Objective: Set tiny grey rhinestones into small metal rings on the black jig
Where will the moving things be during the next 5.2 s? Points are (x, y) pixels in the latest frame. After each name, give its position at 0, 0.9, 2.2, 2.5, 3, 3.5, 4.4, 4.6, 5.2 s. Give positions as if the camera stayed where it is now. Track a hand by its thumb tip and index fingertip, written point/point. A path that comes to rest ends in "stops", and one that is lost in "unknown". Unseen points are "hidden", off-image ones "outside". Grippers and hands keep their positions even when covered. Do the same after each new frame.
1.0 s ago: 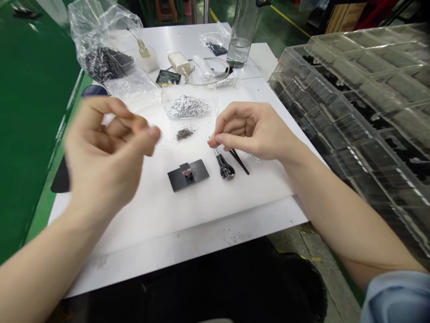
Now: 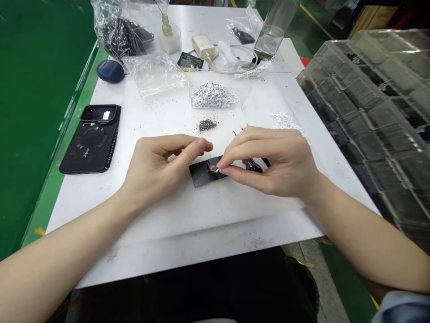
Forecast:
black tweezers: (265, 161) (265, 161) hidden (287, 64) (260, 113) (255, 120) (277, 121) (275, 128) (271, 133)
left hand: (208, 142)/(212, 151) (220, 178)/(232, 176) (214, 172)/(224, 164) (216, 174)/(230, 167) (217, 173)/(233, 165) (215, 174)/(231, 162) (213, 169)/(223, 159) (214, 168)/(227, 164) (215, 166)/(228, 167)
right hand: (224, 168)/(219, 178) (219, 169)/(225, 171) unknown

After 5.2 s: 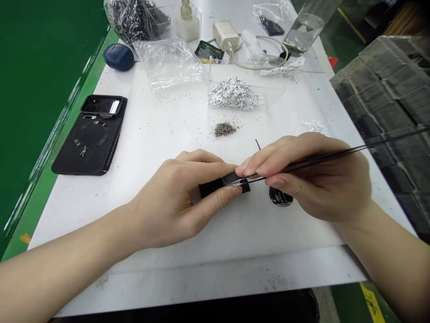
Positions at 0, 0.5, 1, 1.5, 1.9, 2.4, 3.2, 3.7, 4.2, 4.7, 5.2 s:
black tweezers: (328, 156) (329, 152) (337, 150) (339, 153) (341, 156) (344, 119) (340, 192) (339, 211) (342, 89) (342, 56) (389, 31)
left hand: (237, 187)/(252, 188) (237, 187)/(252, 187) (237, 188)/(252, 186) (236, 189)/(248, 188) (237, 190)/(251, 187) (237, 189)/(250, 181) (237, 189)/(251, 188) (237, 189)/(251, 190) (233, 186)/(243, 176) (224, 186)/(230, 176) (234, 186)/(239, 174)
right hand: (258, 180)/(260, 181) (259, 178)/(260, 179) (260, 178)/(263, 177) (259, 182)/(262, 179) (259, 181)/(259, 184) (270, 141)/(271, 136) (256, 195)/(254, 197) (262, 205)/(248, 207) unknown

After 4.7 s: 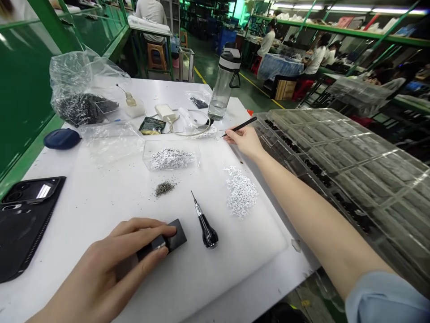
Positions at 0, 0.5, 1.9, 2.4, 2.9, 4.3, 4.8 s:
black tweezers: (240, 127) (248, 123) (242, 126) (238, 128) (251, 117) (209, 182) (209, 184)
right hand: (222, 128)/(222, 126) (226, 122)/(226, 126) (224, 127)/(225, 126) (222, 132)/(221, 130) (231, 119)/(231, 123) (184, 190)/(178, 190) (184, 191)/(178, 191)

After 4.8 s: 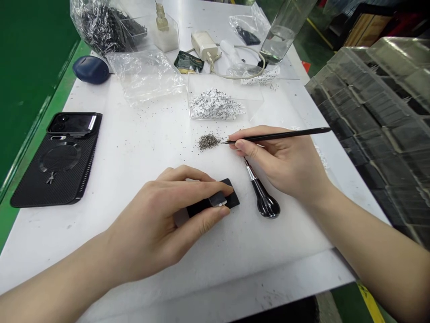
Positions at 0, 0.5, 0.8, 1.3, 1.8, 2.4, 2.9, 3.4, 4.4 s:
black tweezers: (278, 135) (335, 174) (325, 186) (322, 181) (323, 180) (318, 180) (324, 185) (279, 137) (274, 140)
left hand: (225, 208)/(236, 195) (223, 209)/(236, 195) (225, 209)/(238, 204) (224, 209)/(238, 204) (224, 210)/(239, 203) (225, 209)/(237, 206) (224, 209)/(239, 204) stops
right hand: (235, 143)/(228, 141) (252, 206)/(245, 207) (247, 206)/(239, 212) (246, 204)/(237, 207) (246, 204)/(236, 208) (247, 204)/(239, 213) (246, 210)/(237, 217) (236, 145)/(230, 143) (233, 147)/(225, 144)

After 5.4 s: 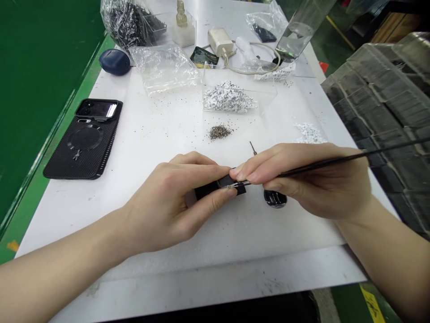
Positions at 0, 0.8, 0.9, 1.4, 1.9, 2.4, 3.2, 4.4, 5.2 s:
black tweezers: (328, 163) (324, 158) (323, 158) (322, 162) (327, 167) (296, 130) (288, 132) (326, 160) (328, 154)
left hand: (231, 189)/(240, 190) (232, 190)/(246, 193) (232, 190)/(245, 192) (233, 190)/(244, 190) (232, 191)/(244, 191) (231, 190)/(244, 185) (228, 189)/(241, 182) (231, 192)/(246, 184) (232, 191)/(249, 187)
right hand: (256, 189)/(245, 188) (257, 186)/(250, 183) (257, 188)/(250, 185) (255, 189)/(246, 187) (254, 189)/(244, 191) (248, 136)/(244, 131) (247, 137)/(241, 131) (260, 186)/(254, 180) (257, 184)/(250, 182)

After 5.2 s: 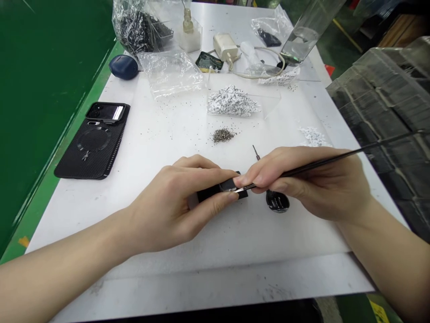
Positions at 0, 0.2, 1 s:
black tweezers: (329, 161) (327, 161) (335, 171)
right hand: (259, 188)/(251, 186) (256, 188)/(251, 185) (257, 195)/(249, 197)

